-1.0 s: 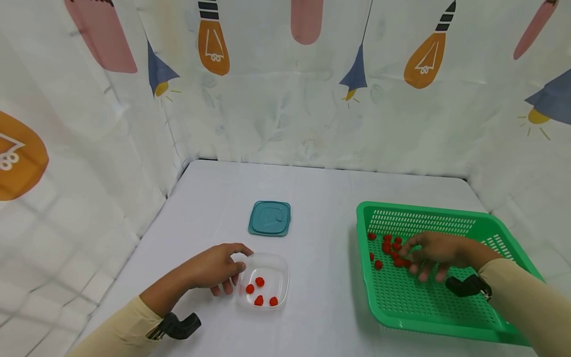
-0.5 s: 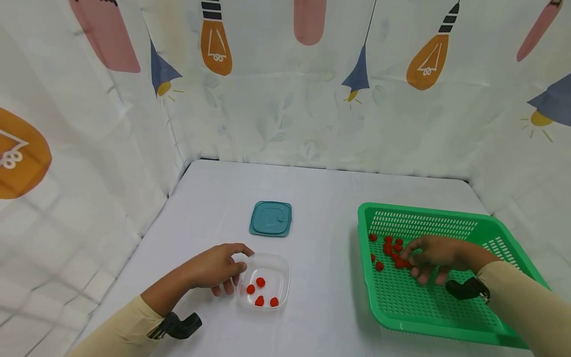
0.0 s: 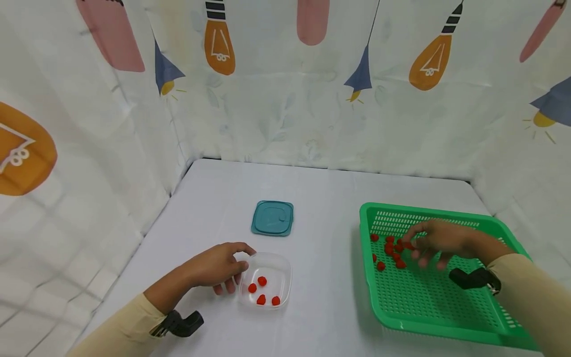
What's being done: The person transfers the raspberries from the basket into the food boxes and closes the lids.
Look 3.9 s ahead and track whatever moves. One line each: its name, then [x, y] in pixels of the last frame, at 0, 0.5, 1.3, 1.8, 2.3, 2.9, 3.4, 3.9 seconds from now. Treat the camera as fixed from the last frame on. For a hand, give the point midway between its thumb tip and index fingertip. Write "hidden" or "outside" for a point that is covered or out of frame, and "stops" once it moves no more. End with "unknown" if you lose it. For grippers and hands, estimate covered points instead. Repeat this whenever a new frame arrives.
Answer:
red raspberry: [409, 245] [400, 226] [355, 223] [329, 228] [311, 238] [287, 251] [278, 293] [278, 293]
right hand: [405, 246] [393, 224] [350, 224] [322, 229] [302, 239] [277, 253] [266, 262] [297, 248]

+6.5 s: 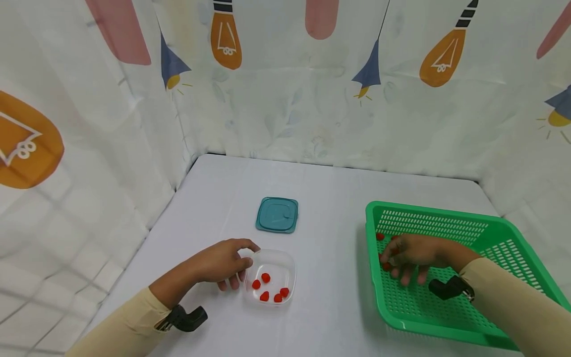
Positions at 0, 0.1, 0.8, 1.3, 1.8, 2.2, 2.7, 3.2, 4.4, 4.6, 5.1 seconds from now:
red raspberry: [386, 266] [386, 266] [387, 265] [385, 244] [385, 223] [369, 214] [337, 217] [304, 233] [286, 270] stops
right hand: [381, 264] [382, 265] [382, 266] [381, 247] [380, 225] [364, 216] [330, 218] [295, 233] [290, 246] [298, 243] [327, 234]

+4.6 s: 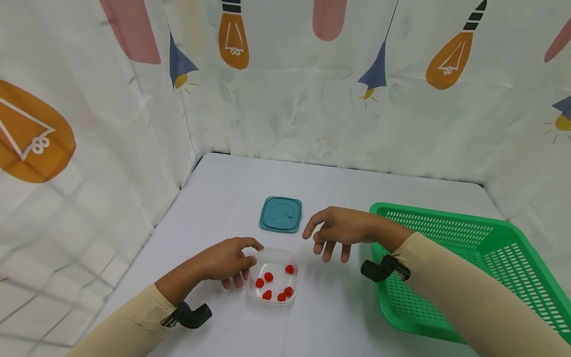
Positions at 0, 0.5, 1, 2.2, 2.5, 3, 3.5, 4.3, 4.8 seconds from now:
red raspberry: [384, 258] [384, 258] [384, 258] [384, 258] [384, 258] [386, 258] [388, 240] [373, 219] [341, 221]
right hand: [303, 242] [331, 234] [367, 228] [380, 254] [378, 256] [378, 258] [383, 241] [368, 219] [335, 220]

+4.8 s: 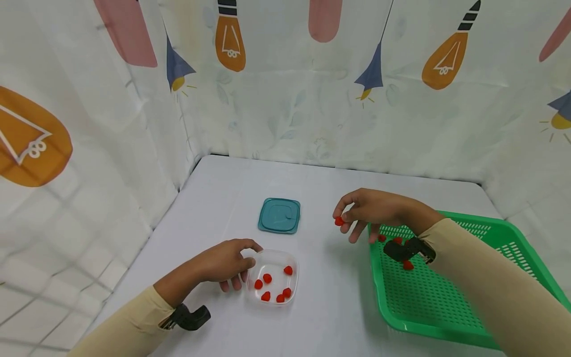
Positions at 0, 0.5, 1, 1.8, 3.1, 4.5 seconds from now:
red raspberry: [339, 221] [312, 234] [294, 250] [271, 288] stops
right hand: [332, 221] [304, 234] [283, 250] [302, 245] [396, 244] [411, 266]

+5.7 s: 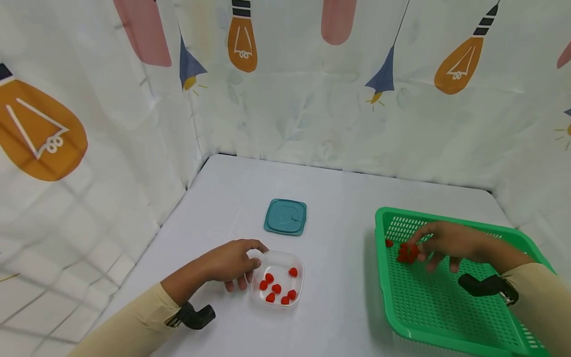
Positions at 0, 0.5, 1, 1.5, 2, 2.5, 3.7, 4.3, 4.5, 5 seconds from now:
red raspberry: [413, 250] [409, 233] [391, 224] [364, 221] [340, 225] [319, 233] [276, 286] stops
right hand: [410, 248] [404, 233] [385, 224] [359, 221] [333, 226] [311, 234] [301, 253] [347, 238] [364, 238] [394, 243]

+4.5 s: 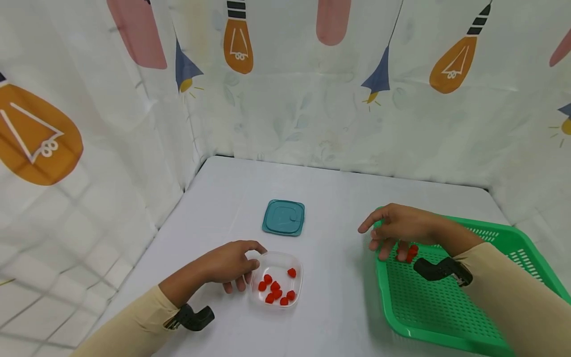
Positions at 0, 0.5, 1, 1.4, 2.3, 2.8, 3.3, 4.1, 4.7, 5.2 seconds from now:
red raspberry: [400, 256] [400, 256] [400, 256] [401, 257] [402, 248] [401, 231] [384, 217] [335, 222] [304, 240] [291, 259]
right hand: [361, 237] [392, 242] [395, 255] [395, 258] [398, 250] [395, 232] [377, 220] [326, 223] [296, 242] [280, 259]

